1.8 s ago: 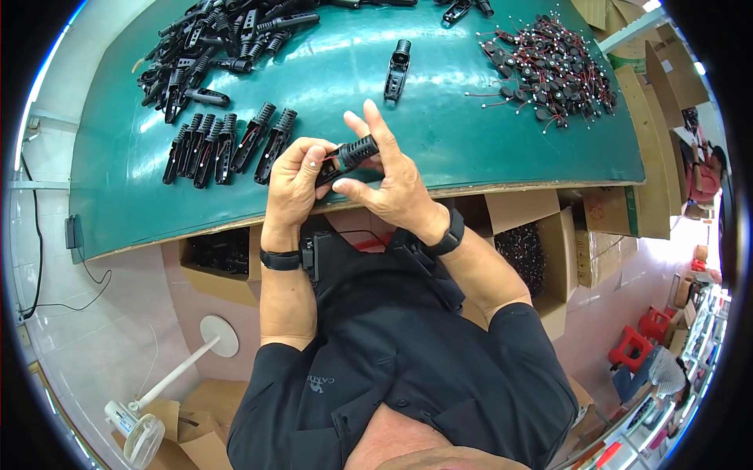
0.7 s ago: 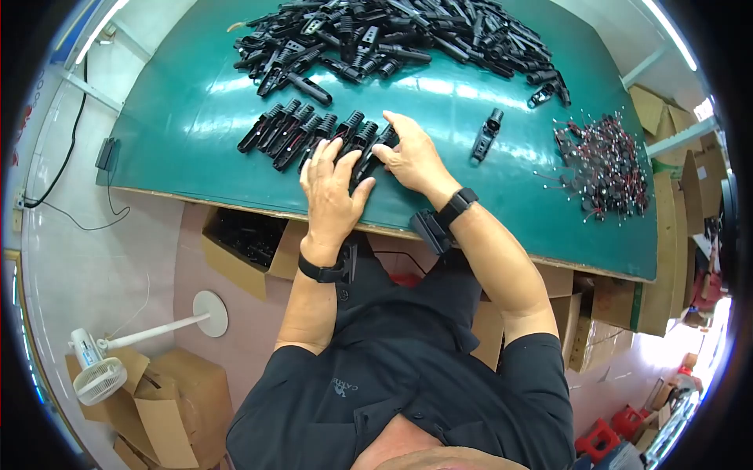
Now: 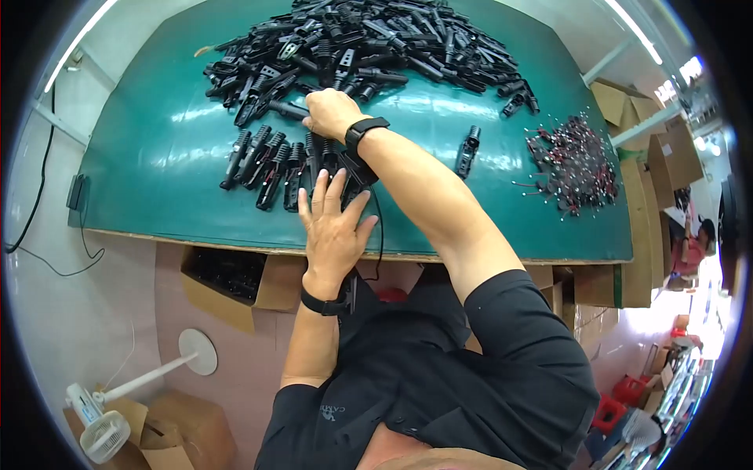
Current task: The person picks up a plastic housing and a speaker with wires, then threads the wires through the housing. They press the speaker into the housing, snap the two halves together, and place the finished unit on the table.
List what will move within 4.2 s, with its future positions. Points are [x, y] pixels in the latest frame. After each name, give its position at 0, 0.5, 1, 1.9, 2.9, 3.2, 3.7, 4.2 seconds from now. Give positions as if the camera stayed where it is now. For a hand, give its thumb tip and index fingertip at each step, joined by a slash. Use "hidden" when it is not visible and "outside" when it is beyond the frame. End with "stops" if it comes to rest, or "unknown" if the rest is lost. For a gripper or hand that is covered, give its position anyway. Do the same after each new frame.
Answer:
black ribbed plastic housing: [293, 112] [424, 191] [418, 209] [416, 215] [408, 229] [409, 231] [415, 234] [416, 236]
round black speaker with wires: hidden hidden hidden [541, 186] [517, 227] [512, 229] [489, 247] [477, 244]
left hand: [373, 219]/[367, 197] [407, 219]/[389, 191] [418, 204]/[414, 185] [413, 216]/[414, 193] [420, 245]/[414, 211] [424, 244]/[419, 214] [428, 248]/[427, 217] [427, 250]/[427, 219]
right hand: [306, 121]/[316, 111] [436, 221]/[433, 206] [503, 196]/[507, 181] [535, 187]/[534, 179] [511, 225]/[526, 217] [498, 237]/[514, 233] [480, 254]/[495, 251] [471, 255]/[482, 251]

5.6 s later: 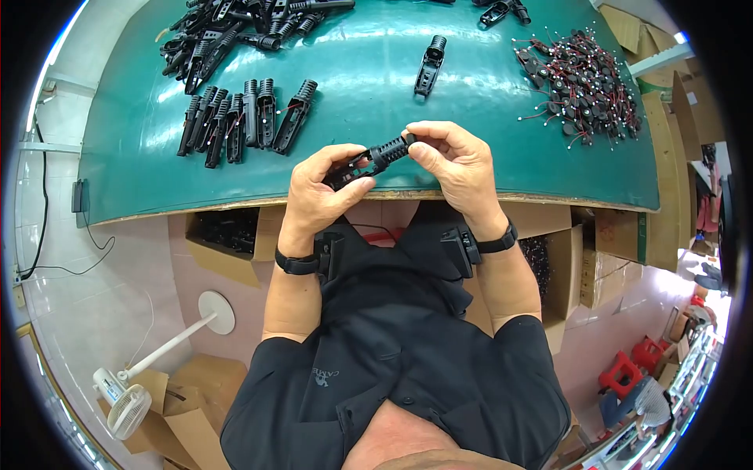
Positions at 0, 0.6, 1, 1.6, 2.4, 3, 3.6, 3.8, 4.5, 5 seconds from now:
right hand: [413, 148]/[409, 128] [416, 150]/[407, 134] [417, 154]/[407, 133] [414, 155]/[410, 133] [414, 155]/[412, 134] [395, 160]/[401, 135] [366, 191]/[401, 101] [361, 195]/[393, 106] [366, 190]/[398, 106] [365, 182]/[396, 100]

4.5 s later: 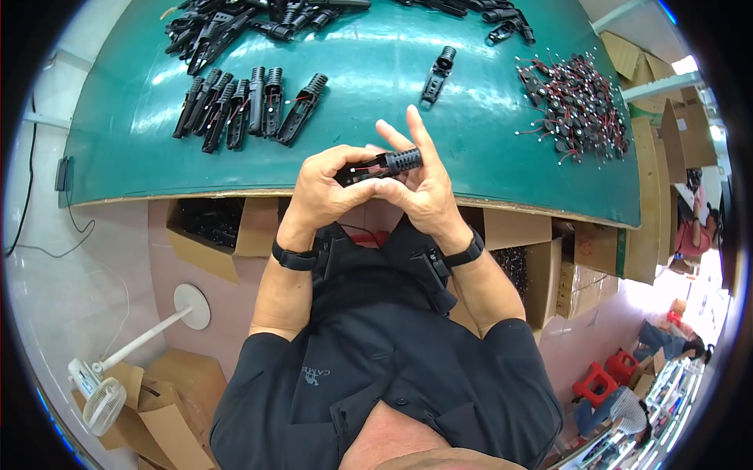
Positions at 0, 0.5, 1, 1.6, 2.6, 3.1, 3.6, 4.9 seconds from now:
black ribbed plastic housing: [301, 109] [301, 109] [301, 109] [284, 89] [286, 100] stops
black ribbed plastic housing: [380, 167] [378, 166] [321, 118] [299, 111] stops
black ribbed plastic housing: [438, 75] [438, 75] [438, 75] [438, 75] [373, 127] [361, 132] [370, 151] [362, 164]
round black speaker with wires: hidden hidden hidden hidden hidden [549, 127] [511, 110] [424, 188]
left hand: [379, 185]/[373, 157] [380, 182]/[373, 154] [329, 134]/[308, 110] [306, 133]/[285, 99] [387, 148]/[373, 103] [385, 151]/[361, 109] [386, 169]/[376, 126] [381, 178]/[368, 140]
right hand: [375, 187]/[411, 110] [377, 179]/[410, 103] [351, 154]/[349, 105] [355, 101]/[348, 64] [416, 133]/[430, 107] [542, 125]/[552, 116] [503, 112]/[510, 98] [406, 196]/[420, 196]

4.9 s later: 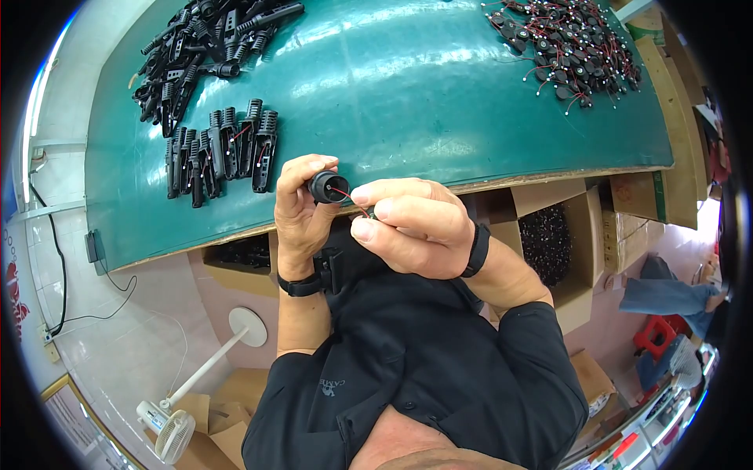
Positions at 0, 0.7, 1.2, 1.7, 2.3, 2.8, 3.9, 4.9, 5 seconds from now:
black ribbed plastic housing: [326, 187] [342, 176] [349, 177] [349, 176] [340, 173] [346, 181] [294, 143] [258, 149] [258, 149]
round black speaker with wires: [371, 213] [383, 153] [387, 149] [382, 147] [370, 145] hidden hidden hidden hidden
left hand: [348, 197]/[317, 165] [353, 193]/[333, 154] [350, 195]/[340, 156] [352, 195]/[344, 158] [349, 192]/[336, 156] [353, 201]/[343, 166] [301, 184]/[268, 163] [263, 186]/[240, 168] [264, 187]/[242, 169]
right hand: [359, 223]/[359, 230] [377, 165]/[381, 139] [387, 164]/[382, 140] [385, 167]/[376, 138] [368, 182]/[367, 131] [336, 206]/[347, 113] [303, 131]/[303, 93] [199, 100]/[183, 92] [189, 106]/[172, 101]

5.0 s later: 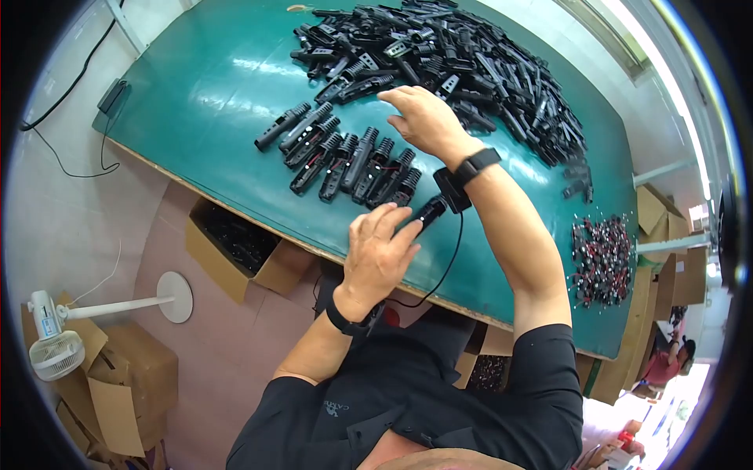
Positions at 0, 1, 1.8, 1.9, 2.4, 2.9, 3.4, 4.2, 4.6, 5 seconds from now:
black ribbed plastic housing: hidden [431, 123] [514, 225] [513, 221] [513, 221] [513, 221] [510, 223] [494, 271] stops
black ribbed plastic housing: hidden [423, 132] [489, 206] stops
left hand: [413, 249]/[418, 225] [415, 248]/[418, 226] [423, 284]/[427, 278] [417, 315]/[420, 313] [290, 378]/[284, 381] [312, 383]/[305, 375] [323, 320]/[315, 321] [492, 286]/[506, 265] stops
right hand: [392, 118]/[382, 96] [448, 130]/[431, 107] [523, 267]/[526, 247] [524, 282]/[531, 263] [510, 281]/[515, 267] [488, 266]/[491, 253] [527, 229]/[533, 212] [547, 284]/[555, 273] [577, 256]/[583, 251] [577, 263]/[583, 254]

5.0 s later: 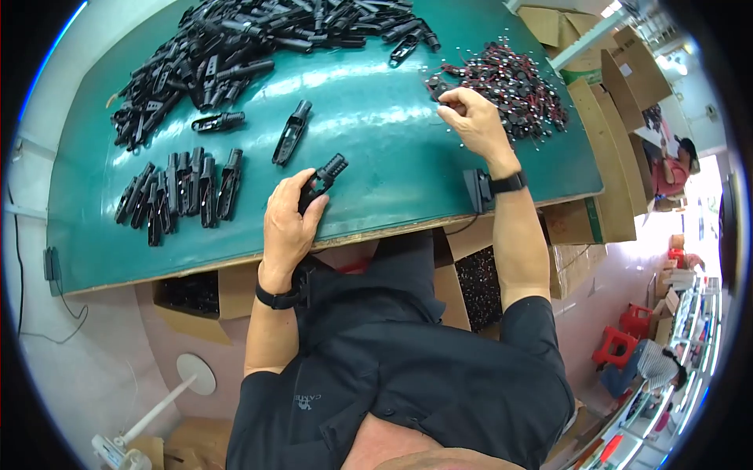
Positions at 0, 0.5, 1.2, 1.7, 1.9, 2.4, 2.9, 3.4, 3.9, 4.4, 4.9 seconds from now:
black ribbed plastic housing: [319, 183] [308, 188] [301, 198] [297, 202] [297, 203] [296, 203] [294, 203] [294, 201] [295, 202] [294, 204] [307, 200]
round black speaker with wires: [447, 103] [399, 149] [394, 179] hidden hidden hidden hidden hidden hidden hidden [362, 184]
left hand: [323, 199]/[312, 173] [315, 199]/[303, 171] [318, 207]/[301, 178] [314, 210]/[297, 181] [315, 210]/[298, 181] [315, 210]/[296, 180] [315, 209]/[298, 180] [315, 209]/[298, 179] [317, 208]/[300, 180] [317, 210]/[301, 180] [320, 213]/[309, 180]
right hand: [439, 113]/[441, 99] [392, 160]/[391, 139] [398, 179]/[391, 164] [381, 191]/[376, 176] [375, 189]/[370, 176] [375, 190]/[370, 175] [372, 191]/[371, 178] [377, 193]/[374, 178] [377, 198]/[373, 182] [370, 196]/[368, 181] [367, 189]/[365, 174]

